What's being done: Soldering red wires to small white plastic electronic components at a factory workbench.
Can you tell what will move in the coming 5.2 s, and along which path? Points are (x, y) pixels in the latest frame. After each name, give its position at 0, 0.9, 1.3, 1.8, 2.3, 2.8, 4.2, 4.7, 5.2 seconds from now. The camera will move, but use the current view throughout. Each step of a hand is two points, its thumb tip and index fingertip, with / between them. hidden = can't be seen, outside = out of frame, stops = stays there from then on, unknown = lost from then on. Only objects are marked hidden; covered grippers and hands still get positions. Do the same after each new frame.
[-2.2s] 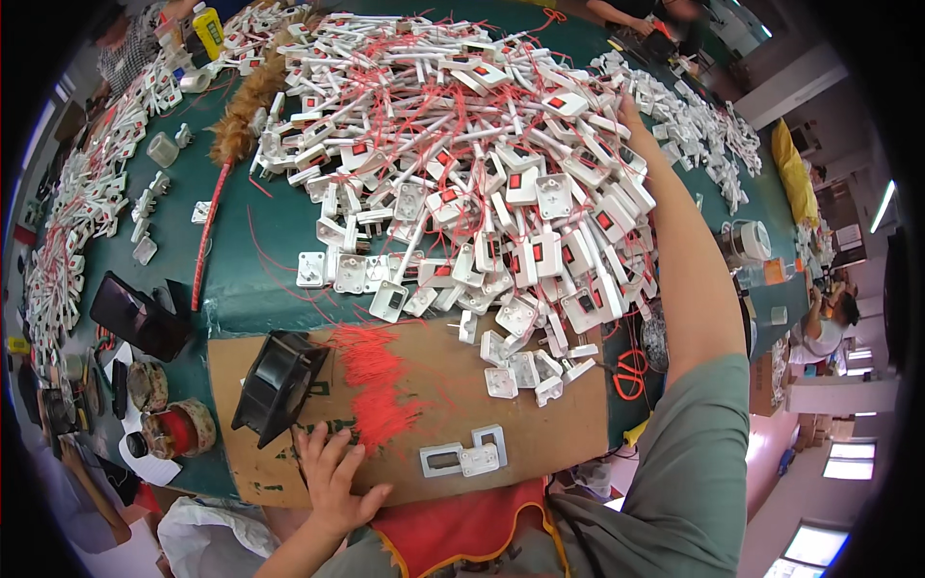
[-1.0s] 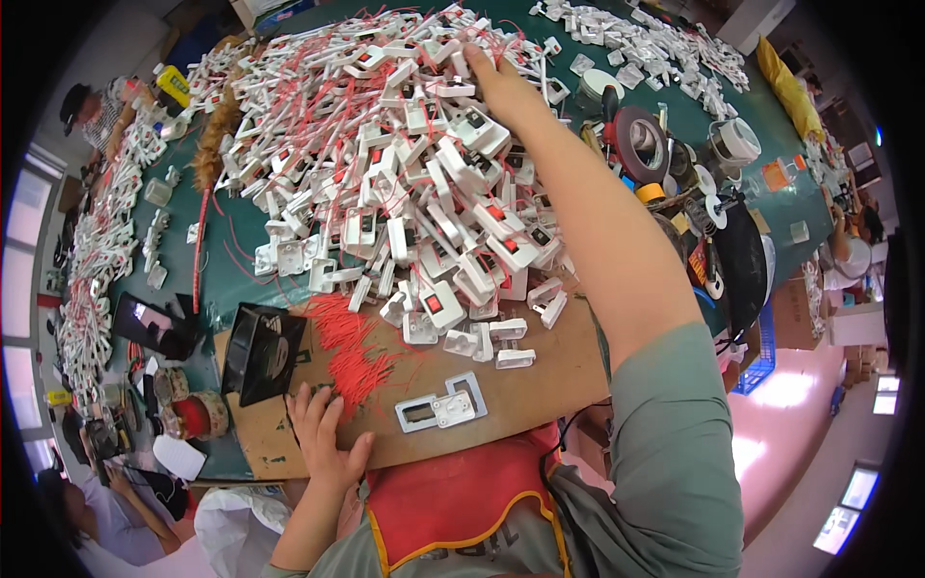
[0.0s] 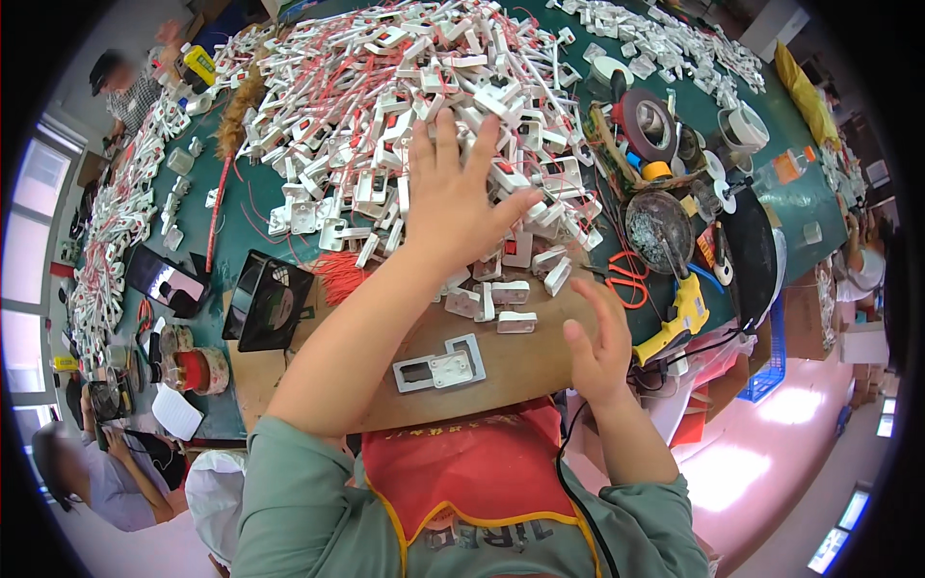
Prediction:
white switch housing with tube and red leads: hidden (485, 234) (485, 234) (482, 231) (470, 247) (450, 260) (413, 364) (423, 362) (414, 365)
heap of white wired plastic housings: (426, 123) (433, 225) stops
left hand: (534, 197)/(487, 120) (421, 258)/(414, 248) (432, 277)/(433, 262) (445, 276)/(455, 261) (434, 284)/(430, 266) (438, 253)/(434, 254) (419, 360)/(409, 348) (423, 360)/(418, 349) (409, 373)/(396, 350)
right hand: (566, 323)/(581, 283) (552, 320)/(560, 289) (532, 277)/(541, 239) (467, 282)/(472, 243) (482, 263)/(487, 235) (472, 267)/(474, 247) (641, 368)/(646, 342) (716, 349)/(712, 340) (685, 320)/(680, 347)

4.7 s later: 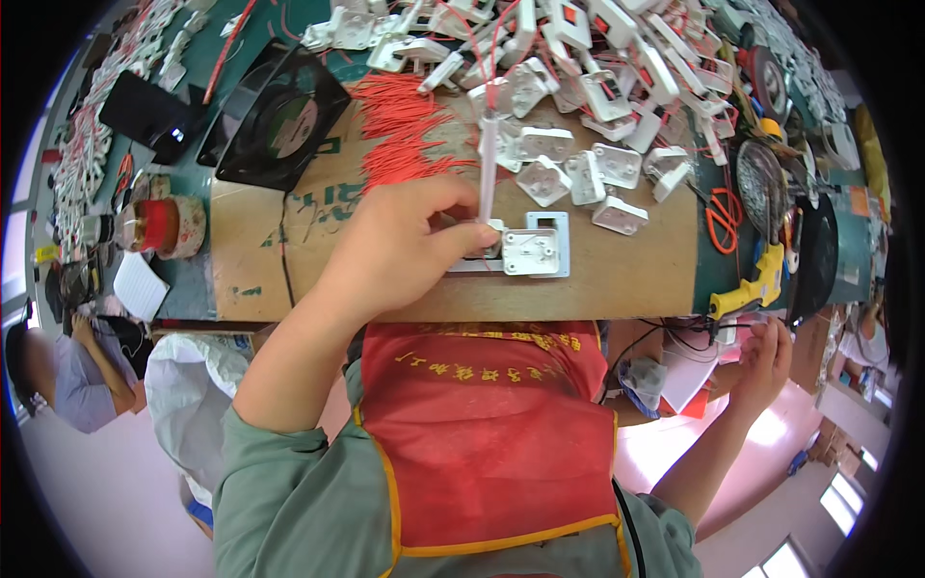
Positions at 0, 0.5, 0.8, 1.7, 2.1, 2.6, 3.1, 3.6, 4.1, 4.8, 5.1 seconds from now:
yellow soldering gun: (766, 275) (766, 275) (763, 271) (751, 333) (694, 312) (678, 315) (673, 301) stops
white switch housing with tube and red leads: (486, 234) (474, 234) (474, 231) (474, 231) (474, 219) (475, 227) (477, 224) stops
left hand: (477, 235)/(471, 219) (455, 249)/(440, 214) (427, 265)/(428, 239) (500, 272)/(526, 254) (484, 264)/(504, 241) (505, 255)/(506, 242) (513, 250)/(508, 240) stops
right hand: (772, 327)/(767, 316) (749, 284)/(733, 310) (744, 277)/(734, 305) (722, 416)/(729, 323) (681, 392)/(668, 312) (676, 392)/(644, 324) (682, 376)/(653, 330) (687, 366)/(657, 330) stops

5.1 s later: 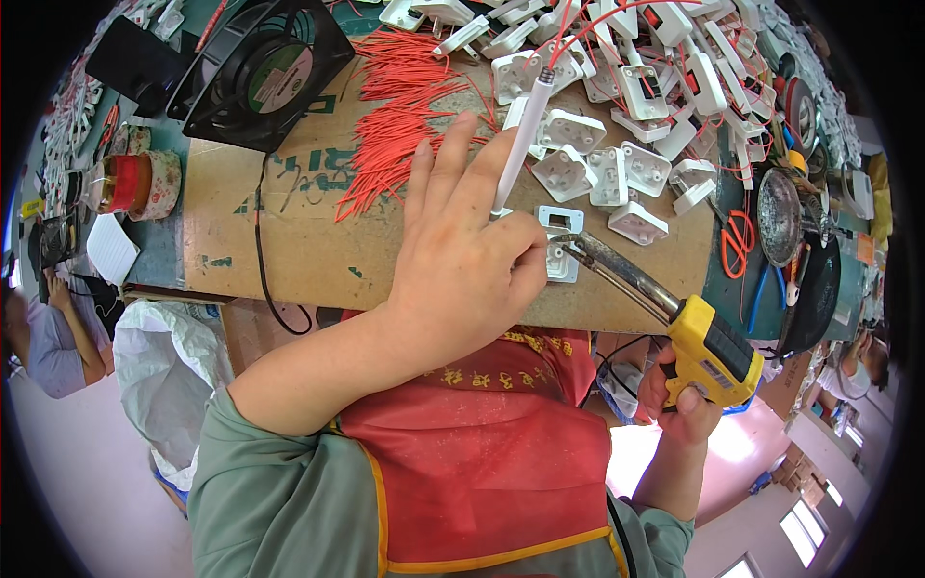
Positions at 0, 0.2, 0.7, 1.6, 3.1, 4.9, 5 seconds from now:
yellow soldering gun: (697, 332) (697, 333) (696, 333) (715, 343) (717, 350) (681, 350) (681, 350)
left hand: (521, 244)/(524, 236) (522, 245)/(525, 236) (521, 244)/(524, 236) (522, 246)/(524, 237) (522, 246)/(523, 235) (470, 250)/(479, 234) (468, 251)/(476, 234)
right hand: (688, 399)/(665, 354) (687, 402)/(663, 347) (686, 402)/(665, 349) (700, 414)/(672, 342) (696, 416)/(676, 340) (663, 424)/(636, 340) (661, 424)/(634, 341)

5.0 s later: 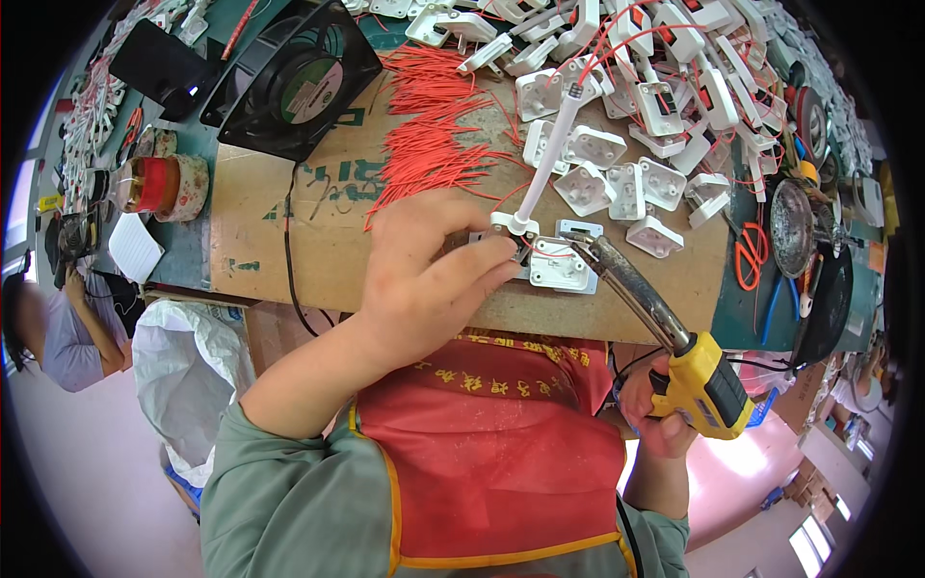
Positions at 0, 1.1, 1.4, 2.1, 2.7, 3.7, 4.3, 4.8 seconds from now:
yellow soldering gun: (695, 361) (691, 363) (678, 367) (665, 366) (678, 358) (693, 363) (684, 365) (658, 370)
left hand: (492, 263)/(501, 247) (496, 246)/(498, 232) (495, 262)/(499, 245) (491, 254)/(495, 239) (494, 241)/(517, 206) (492, 264)/(496, 251) (482, 257)/(493, 244) (486, 263)/(498, 249)
right hand: (674, 432)/(650, 352) (668, 433)/(644, 354) (662, 434)/(645, 354) (640, 440)/(627, 358) (659, 429)/(640, 350) (669, 430)/(651, 353) (662, 429)/(645, 354) (640, 442)/(623, 362)

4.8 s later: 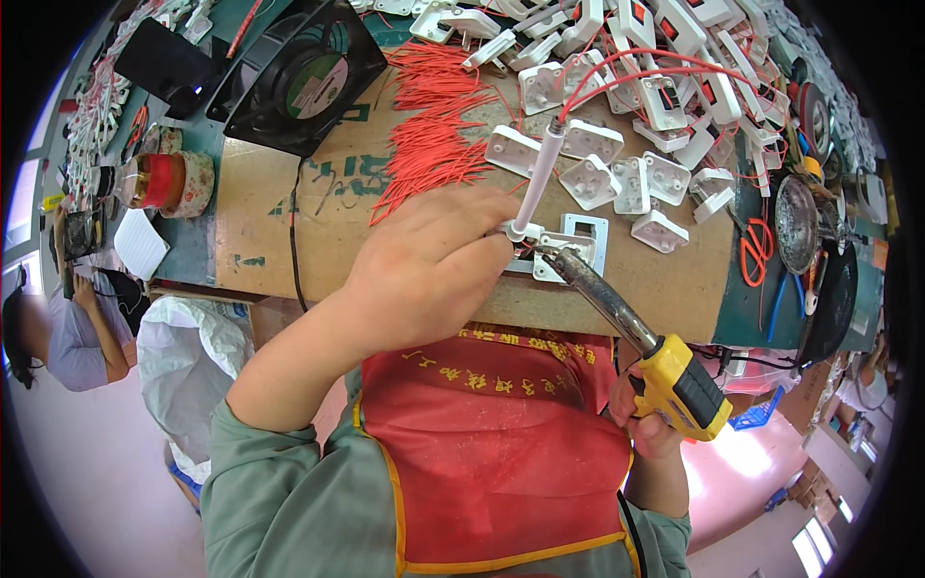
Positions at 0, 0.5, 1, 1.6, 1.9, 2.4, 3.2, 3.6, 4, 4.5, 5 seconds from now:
yellow soldering gun: (665, 366) (662, 367) (654, 361) (651, 359) (669, 366) (688, 365) (695, 364) (699, 362) (698, 360) (702, 362) (685, 368)
short red wire: hidden hidden hidden hidden hidden hidden hidden hidden (446, 175) (405, 208) (428, 213)
right hand: (648, 437)/(630, 358) (646, 438)/(627, 362) (635, 429)/(621, 369) (637, 423)/(624, 380) (648, 434)/(626, 363) (662, 435)/(644, 356) (670, 432)/(650, 352) (676, 428)/(658, 354) (677, 428)/(657, 352) (678, 429)/(659, 353) (664, 435)/(647, 359)

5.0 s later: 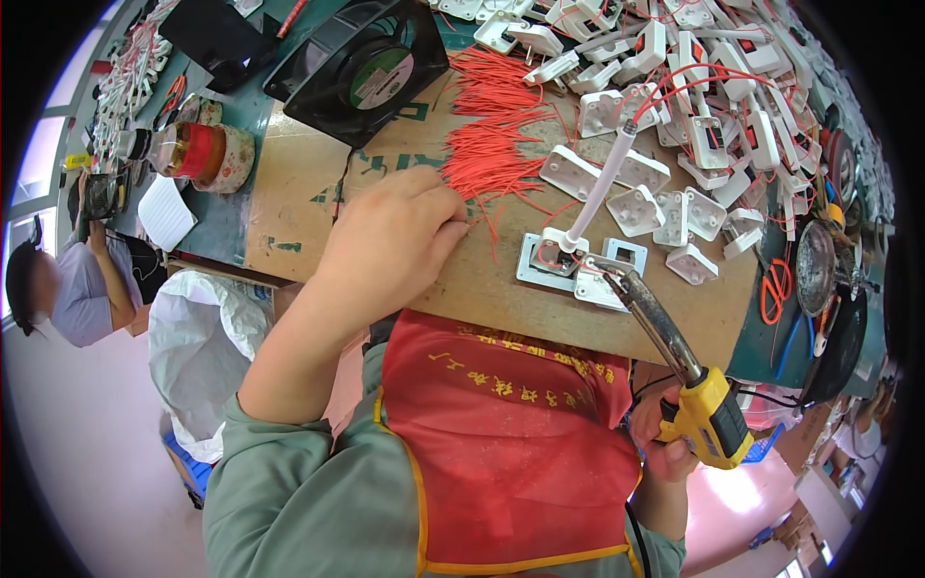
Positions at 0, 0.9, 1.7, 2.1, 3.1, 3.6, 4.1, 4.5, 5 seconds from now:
yellow soldering gun: (701, 396) (678, 405) (666, 395) (665, 394) (689, 401) (702, 400) (711, 402) (699, 411) (683, 429)
short red wire: (474, 220) (557, 278) (557, 269) (557, 269) (558, 269) (553, 269) (548, 273) (598, 288) (607, 290)
left hand: (458, 229)/(451, 218) (524, 284)/(534, 272) (539, 283)/(539, 274) (535, 278)/(542, 272) (538, 279)/(546, 270) (531, 284)/(537, 271) (500, 292)/(529, 285) (572, 289)/(578, 279) (580, 283)/(584, 279)
right hand: (675, 458)/(666, 384) (649, 465)/(646, 388) (640, 455)/(635, 395) (637, 454)/(633, 402) (660, 463)/(659, 385) (669, 465)/(667, 383) (684, 458)/(679, 381) (671, 465)/(669, 389) (652, 464)/(651, 451)

